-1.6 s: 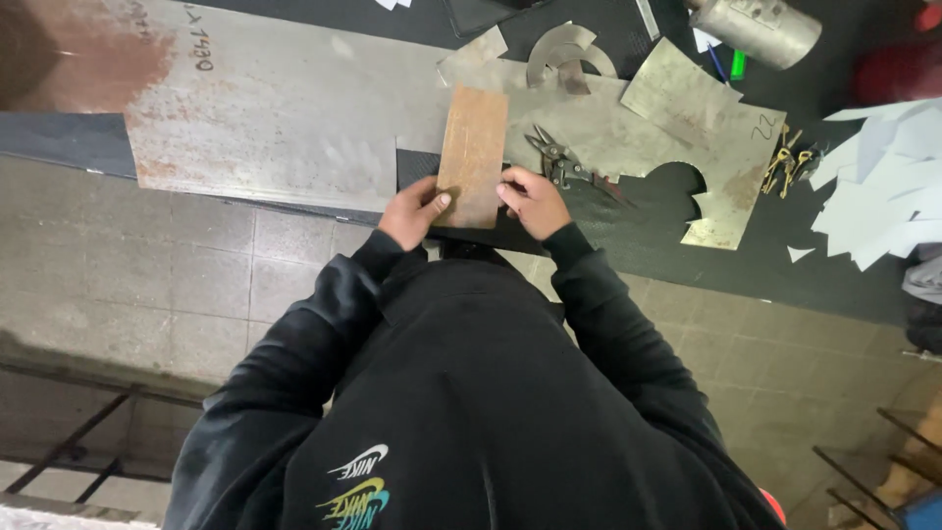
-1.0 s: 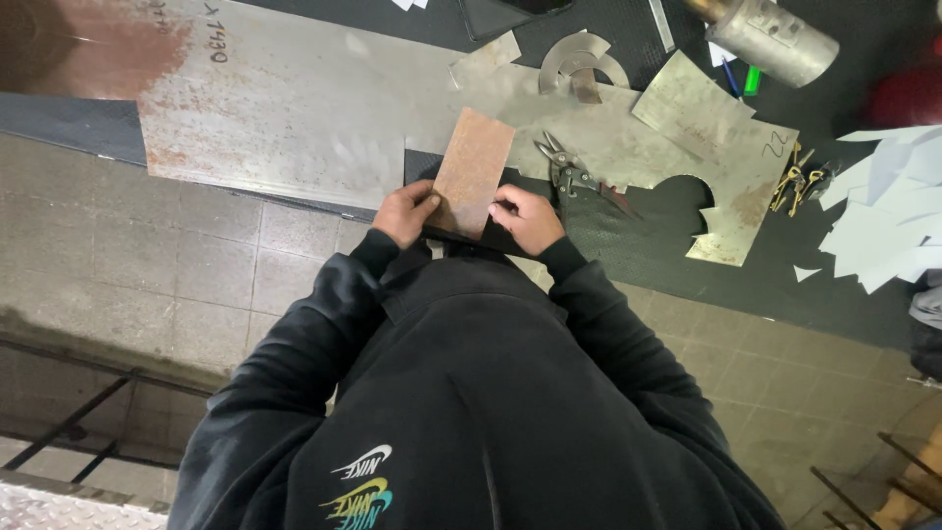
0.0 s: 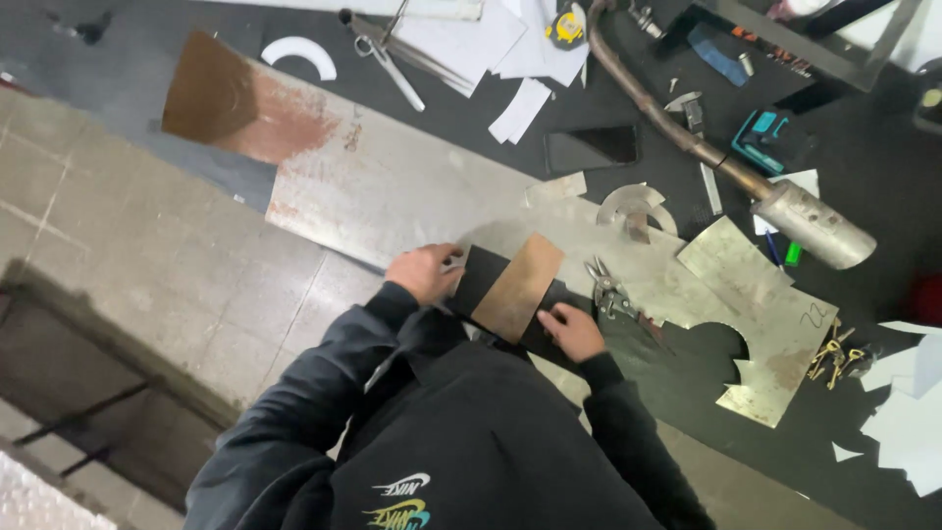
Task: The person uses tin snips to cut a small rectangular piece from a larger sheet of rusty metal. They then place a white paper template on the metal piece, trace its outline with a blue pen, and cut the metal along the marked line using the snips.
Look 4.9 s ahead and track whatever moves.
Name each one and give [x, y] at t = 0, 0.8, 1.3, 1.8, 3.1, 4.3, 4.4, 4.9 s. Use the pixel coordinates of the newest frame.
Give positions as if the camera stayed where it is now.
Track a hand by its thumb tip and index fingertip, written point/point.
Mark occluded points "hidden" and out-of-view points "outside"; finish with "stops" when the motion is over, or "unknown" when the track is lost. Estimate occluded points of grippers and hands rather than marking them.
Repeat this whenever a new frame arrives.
small rusty metal piece: [518, 289] [520, 284] [520, 284] [520, 284] [520, 284] [520, 284] [516, 283] [534, 254]
white paper template: hidden [542, 58] [542, 58] [542, 58] hidden outside outside [491, 223]
left hand: [461, 269]/[458, 252] outside outside unknown
right hand: [541, 315]/[550, 327] [528, 365]/[523, 368] [514, 378]/[509, 381] [511, 370]/[507, 373] [504, 369]/[499, 372] [519, 340]/[517, 342] [526, 323]/[524, 324] [557, 303]/[517, 270]

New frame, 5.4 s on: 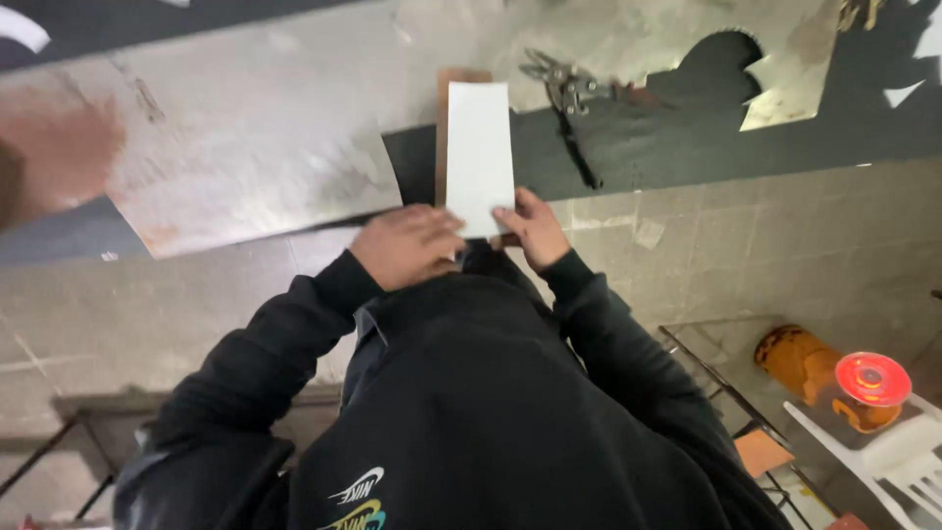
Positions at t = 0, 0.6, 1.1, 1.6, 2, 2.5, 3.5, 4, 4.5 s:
small rusty metal piece: [445, 140] [441, 135] [468, 72] hidden hidden hidden [461, 70] stops
white paper template: [480, 158] [474, 145] [472, 140] [472, 149] [470, 154] [471, 154] [470, 148] [472, 154] [473, 155]
left hand: [448, 264]/[454, 246] [447, 229]/[434, 184] [442, 221]/[450, 176] [438, 217]/[445, 176] [437, 216]/[443, 175] [438, 218]/[443, 176] [435, 211]/[444, 168] stops
right hand: [498, 210]/[494, 202] [491, 200]/[496, 191] [488, 194]/[506, 188] [493, 188]/[487, 139] [492, 194]/[486, 141] [493, 217]/[487, 165] [482, 155]/[474, 102] stops

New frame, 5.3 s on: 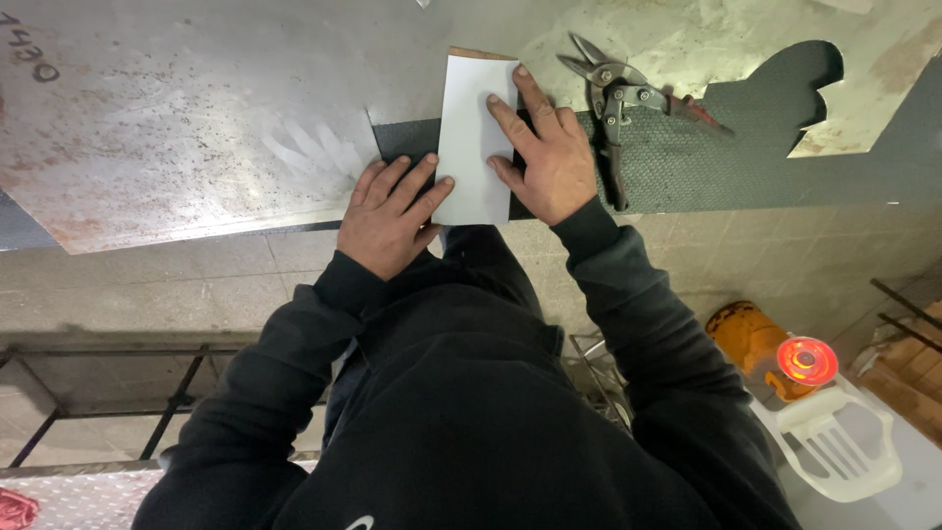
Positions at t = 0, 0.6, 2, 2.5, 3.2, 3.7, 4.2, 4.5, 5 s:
small rusty metal piece: [480, 53] [479, 52] [480, 53] [478, 53] [483, 52] [496, 49] [498, 69] [489, 55] [490, 58]
white paper template: [477, 140] [475, 139] [474, 139] [474, 139] [483, 139] [501, 141] [509, 154] [502, 132] [483, 85]
left hand: [433, 226]/[451, 181] [432, 226]/[450, 180] [434, 227]/[450, 182] [433, 227]/[448, 182] [487, 143]/[495, 83] [495, 153]/[507, 102] [505, 175]/[515, 113] [496, 163]/[504, 100] [526, 146]/[522, 71]
right hand: [498, 161]/[491, 98] [498, 161]/[496, 96] [502, 147]/[507, 81] [500, 147]/[506, 83] [524, 139]/[511, 96] [637, 111]/[651, 76] outside outside outside

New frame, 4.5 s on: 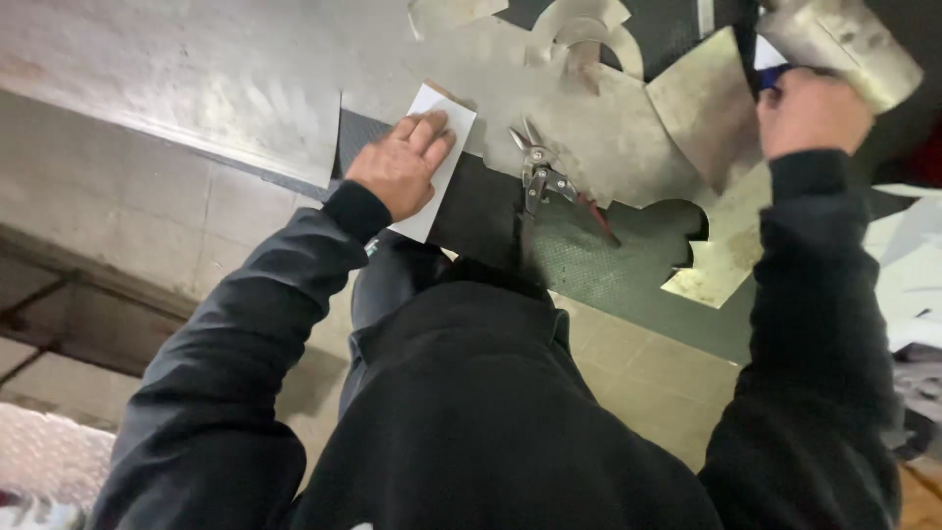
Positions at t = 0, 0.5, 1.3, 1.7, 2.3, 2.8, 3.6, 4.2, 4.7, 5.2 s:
small rusty metal piece: [449, 96] [454, 104] [455, 105] [464, 107] stops
white paper template: [439, 159] [437, 115] [416, 152] [407, 158] [406, 160] [407, 161] [409, 160] [411, 158] stops
blue and silver pen: [771, 78] [600, 101] [507, 52] [471, 71] [472, 74] [472, 76] [472, 76] [473, 79] [481, 79] [485, 81]
left hand: [425, 182]/[449, 134] [453, 178]/[469, 118] [453, 176]/[468, 119] stops
right hand: [769, 92]/[785, 91] [609, 73]/[610, 64] [487, 70]/[475, 55] [444, 74]/[438, 64] [443, 79]/[439, 70] [445, 82]/[438, 72] [446, 82]/[437, 72] [446, 83]/[437, 74] [452, 87]/[441, 78] [457, 92]/[449, 86]

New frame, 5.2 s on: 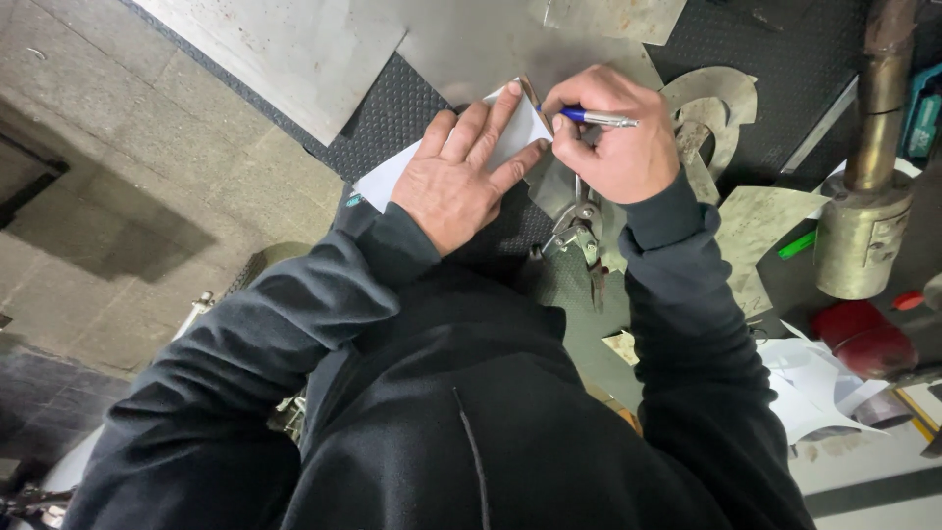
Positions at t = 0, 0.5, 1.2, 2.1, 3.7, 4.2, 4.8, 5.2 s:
small rusty metal piece: [534, 100] [534, 97] [535, 99] [537, 99] [456, 148] [482, 138] [498, 289] [495, 366]
blue and silver pen: [593, 118] [594, 129] [595, 143] [657, 153] [749, 152] stops
tin snips: [578, 224] [578, 224] [578, 224] [578, 224] [576, 227] [620, 313] [680, 367] [574, 377]
right hand: [558, 117]/[556, 107] [563, 129]/[559, 118] [567, 146]/[563, 133] [613, 154]/[618, 145] [510, 277]/[600, 250] [586, 390]/[622, 295] [651, 408]/[649, 348] [548, 437]/[548, 376]

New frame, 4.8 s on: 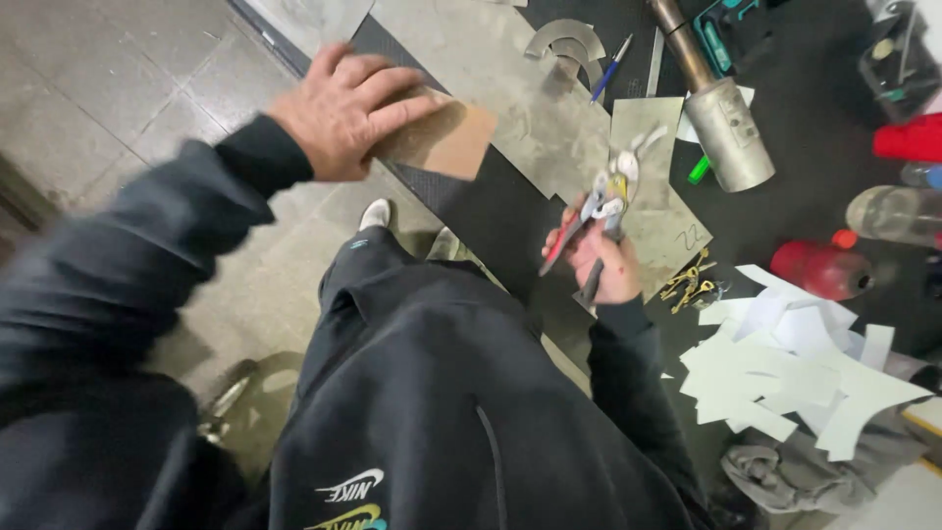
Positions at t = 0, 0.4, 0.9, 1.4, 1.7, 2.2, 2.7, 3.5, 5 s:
small rusty metal piece: [434, 135] [437, 197] [411, 121] [297, 125] [307, 133] [317, 126] [324, 123] [332, 126] [339, 130]
tin snips: [606, 203] [496, 184] [426, 201] [410, 262] [384, 296] [354, 288] [368, 282] [378, 282] [376, 280]
left hand: [366, 153]/[440, 101] [344, 180]/[451, 215] [206, 127]/[183, 73] [212, 152]/[254, 130] [221, 142]/[261, 127] [223, 130]/[265, 121] [230, 123]/[276, 110] [243, 119]/[279, 119] [255, 132]/[293, 120]
right hand: [589, 234]/[577, 196] [483, 224]/[478, 179] [390, 231]/[396, 183] [412, 338]/[387, 267] [397, 375]/[374, 294] [351, 359]/[340, 277] [354, 352]/[361, 270] [363, 347]/[372, 269] [361, 341]/[361, 267]

